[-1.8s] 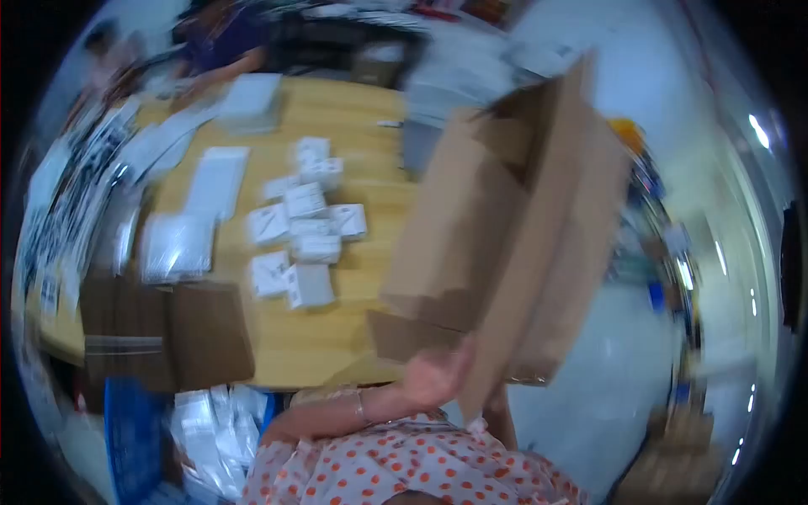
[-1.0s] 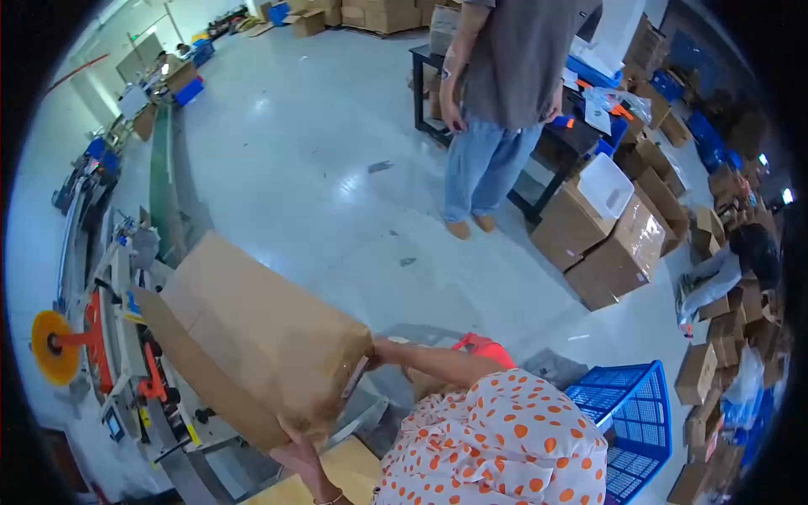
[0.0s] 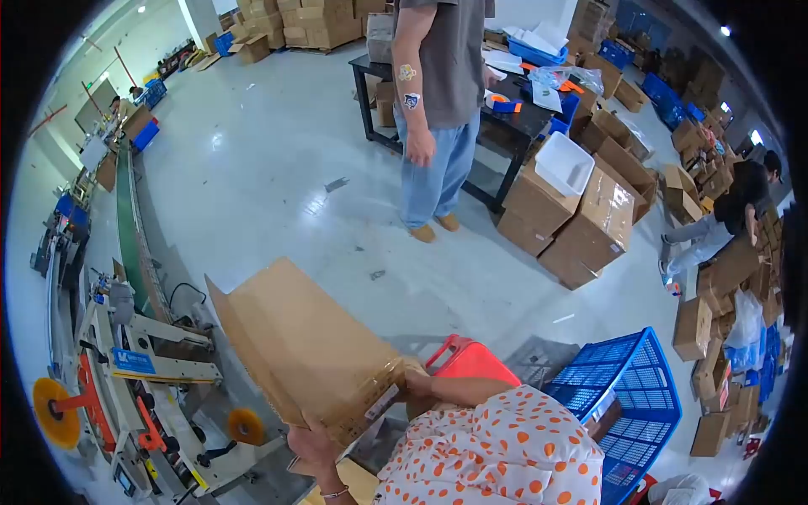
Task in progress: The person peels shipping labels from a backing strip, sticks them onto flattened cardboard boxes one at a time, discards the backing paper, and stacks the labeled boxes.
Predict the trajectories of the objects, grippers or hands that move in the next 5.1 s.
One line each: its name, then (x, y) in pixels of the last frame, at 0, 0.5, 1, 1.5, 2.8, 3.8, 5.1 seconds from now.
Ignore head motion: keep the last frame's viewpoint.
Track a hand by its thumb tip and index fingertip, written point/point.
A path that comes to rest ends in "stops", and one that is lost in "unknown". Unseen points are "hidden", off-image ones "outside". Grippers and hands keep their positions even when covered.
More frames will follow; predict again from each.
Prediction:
large open cardboard box: (316, 357) (323, 350) (300, 359) (244, 362) (290, 402) (290, 402) hidden
strip of white shipping labels: hidden hidden hidden (281, 215) outside outside outside
left hand: (306, 415)/(301, 422) (295, 382)/(279, 365) (302, 362)/(278, 344) (254, 389)/(239, 374) outside outside outside
right hand: (388, 380)/(386, 383) (393, 373)/(390, 373) (381, 369)/(378, 367) (319, 360)/(319, 366) outside outside outside

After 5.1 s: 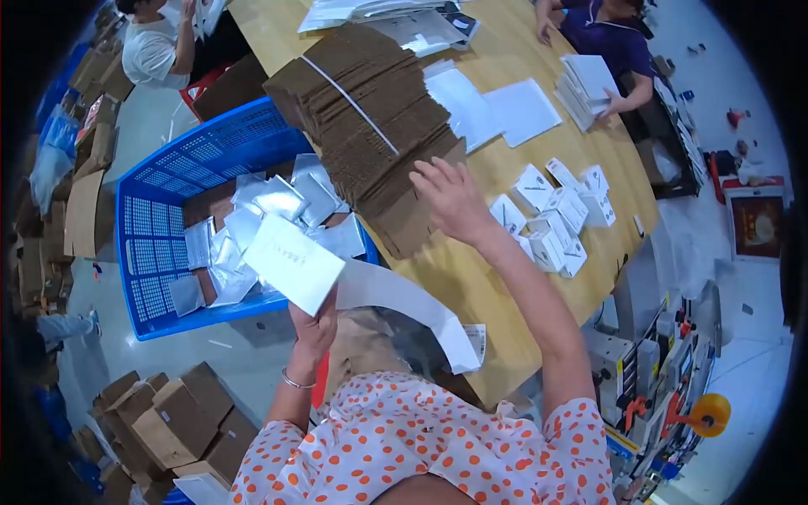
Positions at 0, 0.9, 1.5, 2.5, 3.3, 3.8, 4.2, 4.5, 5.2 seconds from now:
strip of white shipping labels: (297, 265) (276, 253) (234, 173) (338, 139) (341, 147) (337, 145) (340, 143) (328, 152) (357, 35)
strapped bundle of flattened boxes: (353, 111) (353, 111) (348, 111) (366, 105) (379, 108) (385, 112) (381, 108) (383, 109) (386, 113)
stack of flattened brown boxes: (414, 208) (416, 245) (427, 232) stops
left hand: (332, 292)/(331, 277) (306, 272)/(304, 264) (259, 168)/(256, 165) (353, 132)/(353, 115) (359, 128)/(358, 117) (355, 130)/(356, 115) (359, 122)/(358, 108) (350, 134)/(344, 118) (367, 63)/(377, 50)
right hand: (436, 205)/(423, 174) (417, 192)/(416, 178) (371, 99)/(363, 87) (443, 78)/(428, 66) (456, 92)/(455, 74) (453, 106)/(448, 82) (454, 102)/(444, 80) (446, 102)/(444, 80) (456, 106)/(454, 87)

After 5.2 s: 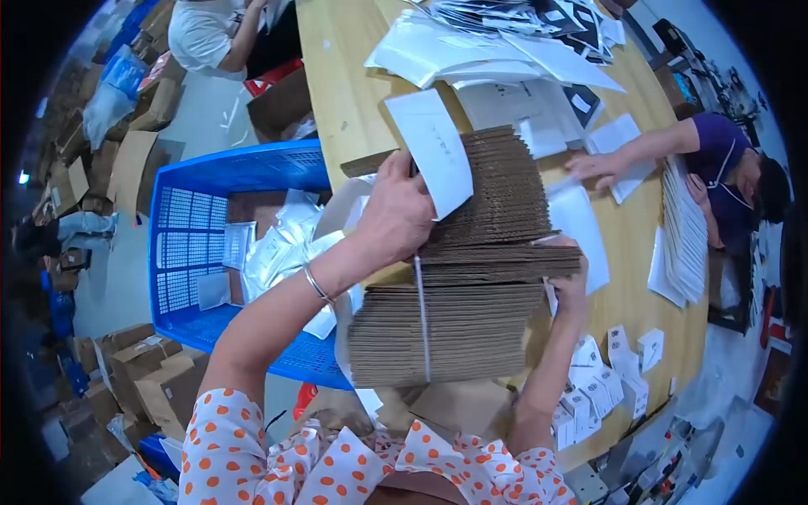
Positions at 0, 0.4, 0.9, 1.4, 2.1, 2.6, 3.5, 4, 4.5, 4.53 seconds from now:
strip of white shipping labels: (431, 149) (441, 146) (463, 141) (463, 135) (467, 126) (428, 100) (201, 284) outside hidden hidden
strapped bundle of flattened boxes: (448, 259) (458, 259) (464, 265) (470, 253) (472, 243) (459, 239) (425, 198) stops
stack of flattened brown boxes: (499, 263) (522, 255) (642, 312) (482, 456) (456, 413) (456, 413) (456, 413) (462, 412) (467, 421) (467, 425)
left hand: (437, 199)/(457, 180) (443, 196)/(463, 176) (451, 196)/(466, 172) (458, 181)/(453, 169) (469, 166)/(462, 153) (444, 117)/(435, 128) (191, 286)/(207, 254) unknown
right hand: (538, 285)/(548, 244) (573, 276)/(581, 236) (694, 379)/(707, 358) (527, 437)/(535, 420) (581, 221)/(536, 199) (558, 336)/(555, 331) (541, 417)/(546, 408) (461, 453)/(465, 445) (467, 460)/(480, 448) (468, 465)/(482, 453)

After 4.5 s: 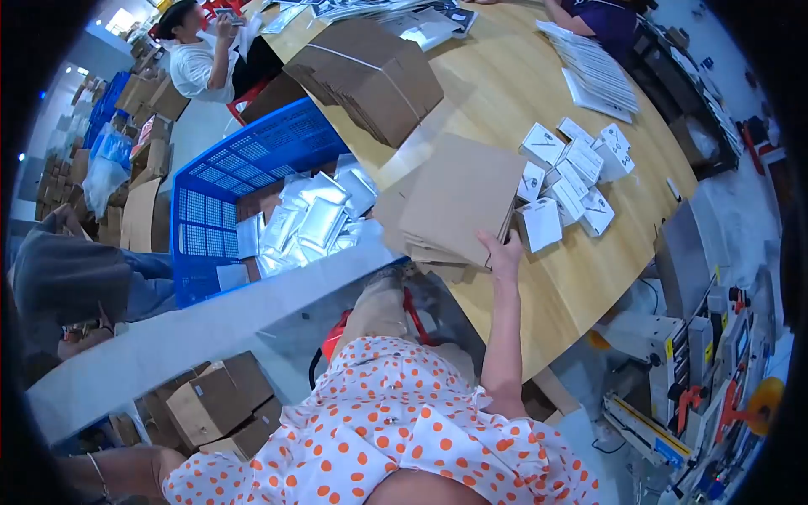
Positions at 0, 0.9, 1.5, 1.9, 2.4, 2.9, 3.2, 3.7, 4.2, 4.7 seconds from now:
strip of white shipping labels: (69, 394) (415, 339) (445, 345) (459, 343) (495, 347) (497, 377) (485, 365) (454, 317) (455, 327) (458, 321)
stack of flattened brown boxes: (461, 199) (535, 322) (553, 348) (530, 325) (540, 317) (538, 326) (557, 331) (533, 300) (521, 310) (523, 318)
right hand: (483, 236)/(494, 229) (535, 364)/(558, 360) (595, 405)/(597, 403) (564, 358)/(567, 355) (551, 357)/(555, 354) (547, 376)/(551, 366) (570, 389)/(583, 379) (495, 336)/(517, 325) (549, 332)/(557, 332) (549, 344)/(556, 338)

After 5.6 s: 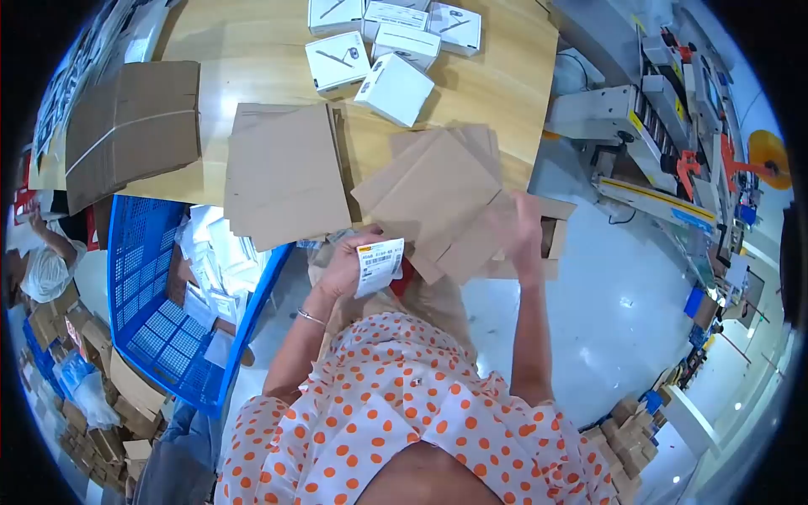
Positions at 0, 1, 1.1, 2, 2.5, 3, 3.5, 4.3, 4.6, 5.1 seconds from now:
strip of white shipping labels: (379, 266) (387, 270) (387, 273) (366, 268) (372, 265) (384, 248) (373, 254) (316, 292) (335, 277) (392, 253)
stack of flattened brown boxes: (436, 202) (426, 205) (425, 207) (428, 203) (435, 200) (432, 203) (554, 184) (458, 192) (473, 184) (452, 196)
left hand: (385, 255)/(394, 242) (387, 248)/(394, 236) (389, 249)/(395, 237) (373, 246)/(379, 231) (382, 247)/(391, 237) (386, 227)/(391, 221) (376, 233)/(384, 222) (331, 269)/(336, 264) (356, 257)/(356, 240) (396, 234)/(401, 221)
right hand: (496, 216)/(510, 193) (477, 236)/(491, 221) (478, 240)/(494, 225) (607, 279)/(606, 262) (385, 189)/(363, 178) (500, 195)/(506, 190) (602, 194)/(609, 180) (557, 233)/(563, 207) (534, 149)/(529, 127) (473, 156)/(459, 143)

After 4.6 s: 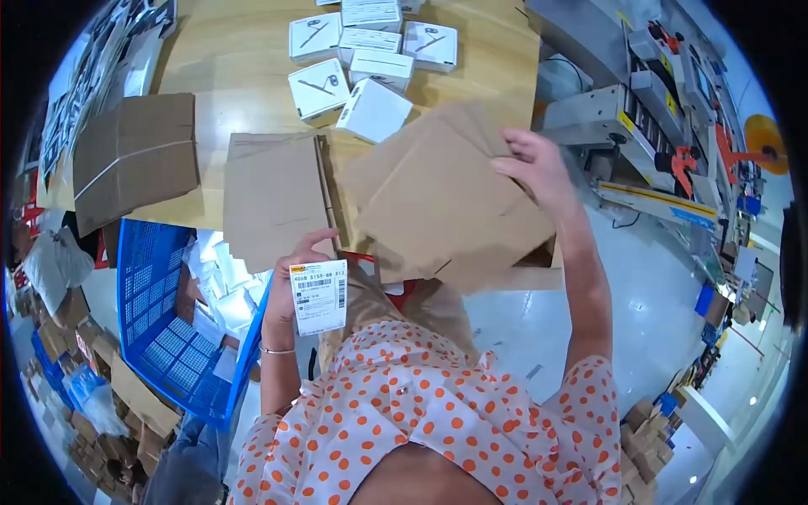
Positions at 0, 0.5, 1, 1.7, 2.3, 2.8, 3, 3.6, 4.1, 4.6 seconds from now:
strip of white shipping labels: (319, 297) (376, 271) (345, 304) (392, 322) (352, 321) (370, 267) (380, 265) (416, 300) (374, 291) (396, 310)
stack of flattened brown boxes: (448, 202) (432, 215) (485, 150) (410, 198) (410, 198) (409, 214) (429, 214) (436, 222) (443, 190) (431, 203)
left hand: (338, 278)/(337, 262) (380, 254)/(384, 241) (348, 285)/(346, 272) (403, 312)/(406, 300) (358, 313)/(358, 297) (369, 244)/(374, 239) (385, 245)/(390, 242) (414, 274)/(417, 264) (375, 270)/(378, 257) (398, 289)/(400, 283)
right hand: (503, 163)/(499, 141) (445, 175)/(432, 163) (545, 138)/(540, 125) (442, 251)/(423, 238) (508, 226)/(491, 210) (467, 173)/(485, 153) (480, 199)/(495, 188) (475, 195)/(480, 163) (398, 234)/(404, 234) (476, 219)/(484, 202)

